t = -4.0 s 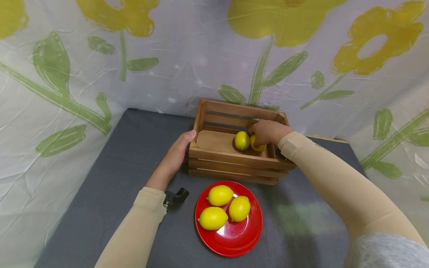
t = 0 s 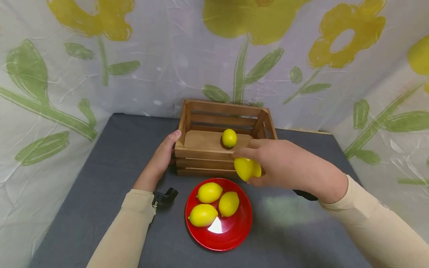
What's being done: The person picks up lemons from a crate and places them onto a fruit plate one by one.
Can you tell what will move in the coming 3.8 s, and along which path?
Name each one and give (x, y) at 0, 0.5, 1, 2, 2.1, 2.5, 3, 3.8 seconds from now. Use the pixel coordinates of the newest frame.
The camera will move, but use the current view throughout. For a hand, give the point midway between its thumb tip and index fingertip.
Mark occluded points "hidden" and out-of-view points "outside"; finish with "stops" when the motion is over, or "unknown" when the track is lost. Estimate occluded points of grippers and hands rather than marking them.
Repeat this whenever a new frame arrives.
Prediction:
yellow lemon: (247, 168) (235, 203) (226, 234) (217, 235) (217, 235) (217, 230) stops
right hand: (238, 171) (228, 207) (220, 238) (212, 244) (212, 244) (211, 241) (211, 235) (214, 191)

